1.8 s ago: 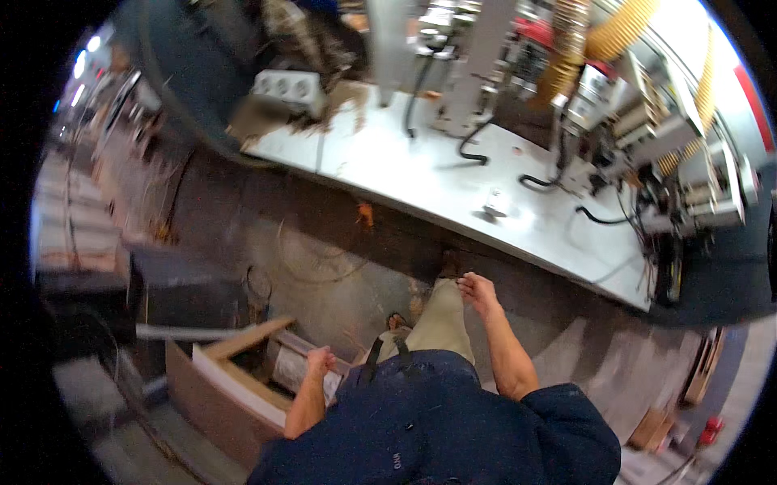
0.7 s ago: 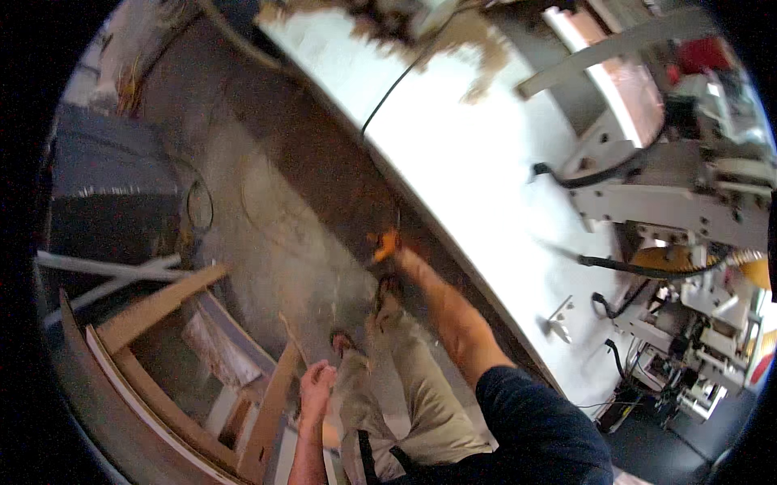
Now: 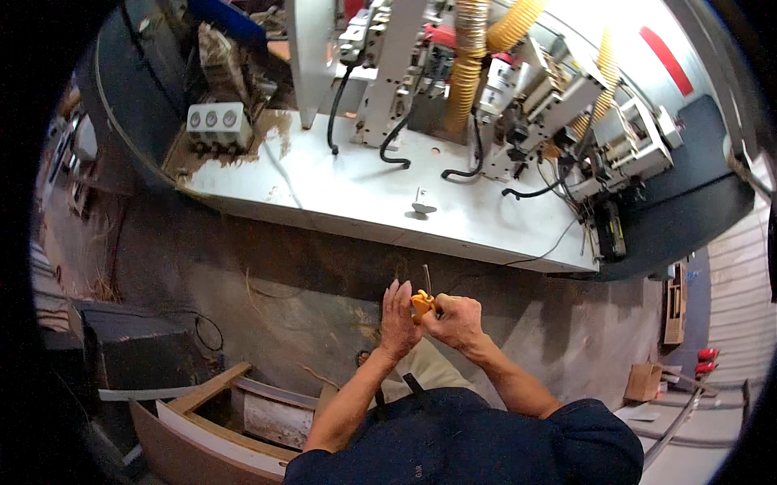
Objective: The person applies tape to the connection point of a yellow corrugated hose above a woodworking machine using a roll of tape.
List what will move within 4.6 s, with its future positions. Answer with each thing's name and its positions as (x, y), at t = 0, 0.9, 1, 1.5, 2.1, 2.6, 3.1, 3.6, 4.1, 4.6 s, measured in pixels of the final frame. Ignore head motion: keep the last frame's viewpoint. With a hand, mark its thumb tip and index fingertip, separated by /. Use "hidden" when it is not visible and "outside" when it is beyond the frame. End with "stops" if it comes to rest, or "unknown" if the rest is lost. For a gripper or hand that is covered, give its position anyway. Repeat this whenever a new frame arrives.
orange air blow gun: (421, 303) (408, 246) (398, 225) (521, 306) (491, 330) (425, 274) (446, 372) (463, 348) (494, 307) (506, 280)
left hand: (424, 315)/(409, 286) (430, 247)/(408, 254) (410, 226)/(388, 235) (529, 319)/(511, 310) (495, 345)/(476, 346) (442, 282)/(431, 284) (378, 260)/(365, 253) (407, 249)/(403, 258) (469, 329)/(458, 295) (475, 324)/(469, 295)
right hand: (429, 312)/(441, 314) (497, 241)/(489, 245) (506, 254)/(500, 256) (506, 267)/(507, 264) (464, 274)/(465, 270) (428, 335)/(427, 277) (440, 391)/(433, 376) (464, 364)/(462, 346) (482, 304)/(473, 307) (518, 268)/(494, 274)

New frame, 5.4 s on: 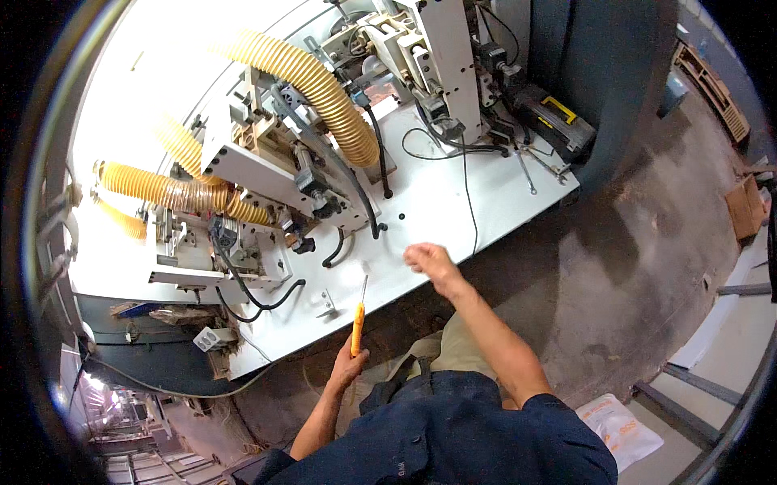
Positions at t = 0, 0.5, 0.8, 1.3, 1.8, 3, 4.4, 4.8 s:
orange air blow gun: (357, 329) (367, 359) (390, 372) (390, 363) (387, 352) (392, 354) (383, 167) (367, 162)
long yellow corrugated hose: (310, 79) (284, 76) (270, 79) (272, 80) (289, 81) (292, 85) (396, 98) (388, 94)
left hand: (367, 352)/(360, 330) (378, 381)/(366, 363) (402, 389)/(387, 372) (401, 380)/(385, 364) (395, 368)/(381, 348) (399, 370)/(386, 350) (403, 175)/(405, 172) (388, 166)/(394, 165)
right hand: (408, 251)/(405, 253) (358, 140)/(374, 133) (339, 137)/(356, 128) (341, 138)/(355, 130) (352, 133)/(354, 134) (345, 156)/(352, 138) (431, 152)/(431, 145) (435, 142)/(434, 138)

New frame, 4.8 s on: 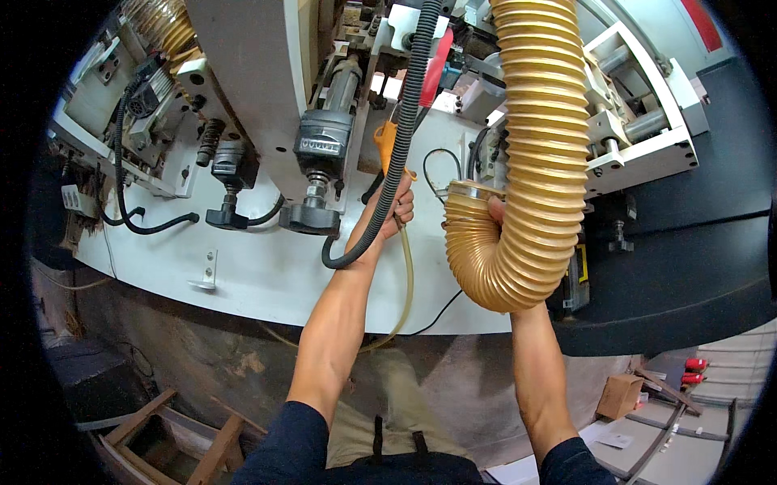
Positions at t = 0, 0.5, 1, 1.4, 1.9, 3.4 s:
orange air blow gun: (387, 145) (386, 176) (353, 325) (330, 350) (326, 351) (192, 356)
long yellow corrugated hose: (545, 139) (511, 104) (406, 46) outside (435, 33) outside
left hand: (407, 174)/(412, 176) (405, 216)/(400, 222) (360, 355)/(347, 335) (337, 382)/(323, 364) (334, 380)/(317, 357) (204, 388)/(202, 372)
right hand: (503, 222)/(495, 205) (472, 187)/(465, 179) (393, 115)/(403, 115) (387, 108)/(412, 103) (405, 103)/(416, 104) outside/(253, 11)

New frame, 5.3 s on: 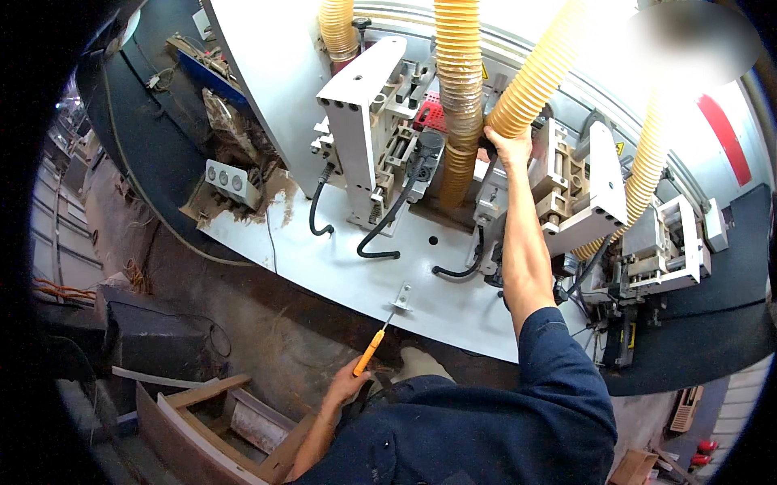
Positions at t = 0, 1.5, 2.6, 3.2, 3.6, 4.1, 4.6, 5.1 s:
orange air blow gun: (369, 352) (391, 304) (394, 319) (391, 323) (396, 317) (389, 306) (388, 311) (378, 317)
short yellow corrugated hose: (537, 75) (597, 95) (555, 76) (543, 64) (543, 64) (543, 61) (549, 62) (561, 67)
left hand: (369, 375)/(364, 359) (393, 333)/(392, 322) (395, 346)/(391, 326) (393, 349)/(389, 327) (397, 341)/(393, 321) (391, 331)/(387, 312) (390, 335)/(386, 318) (384, 339)/(377, 323)
right hand: (488, 130)/(513, 118) (553, 155)/(574, 142) (517, 129)/(542, 120) (498, 122)/(523, 113) (490, 131)/(530, 129) (491, 132)/(535, 131) (494, 133)/(535, 129) (495, 133)/(533, 144)

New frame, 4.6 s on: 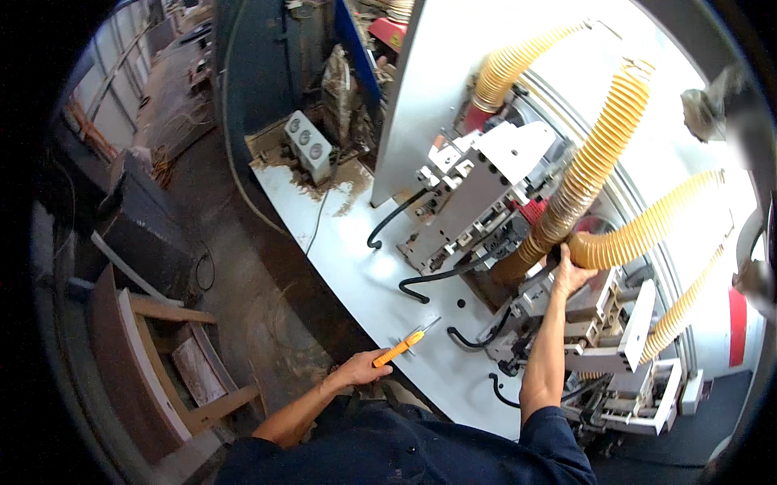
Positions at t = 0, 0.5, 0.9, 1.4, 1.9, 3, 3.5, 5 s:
orange air blow gun: (398, 348) (385, 349) (375, 345) (327, 330) (329, 343) (300, 280) (282, 272) (375, 367)
left hand: (391, 371)/(392, 353) (382, 371)/(380, 353) (372, 368)/(367, 349) (325, 355)/(324, 338) (307, 361)/(325, 343) (301, 303)/(303, 294) (288, 280)/(295, 271) (252, 361)/(258, 361)
right hand: (564, 243)/(596, 256) (562, 241)/(586, 265) (562, 236)/(586, 256) (547, 280)/(557, 283) (352, 279)/(359, 275) (332, 231)/(336, 228) (280, 288)/(279, 278) (370, 380)/(367, 375)

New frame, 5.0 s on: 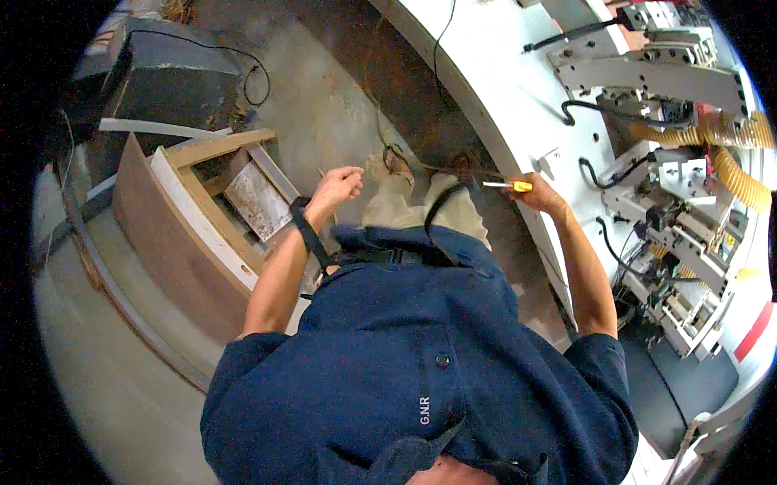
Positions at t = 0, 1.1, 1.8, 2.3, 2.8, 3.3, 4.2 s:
orange air blow gun: (518, 186) (457, 268) (424, 176) (421, 132) (407, 109) (395, 111) (485, 171)
left hand: (357, 174)/(361, 172) (444, 279)/(460, 264) (423, 201)/(407, 186) (425, 157)/(417, 159) (382, 158)/(379, 164) (377, 137)/(373, 147) (435, 174)/(433, 168)
right hand: (510, 200)/(506, 194) (477, 294)/(476, 278) (481, 289)/(476, 290) (481, 282)/(476, 282) (502, 255)/(497, 255) (511, 239)/(509, 244) (522, 191)/(512, 195)

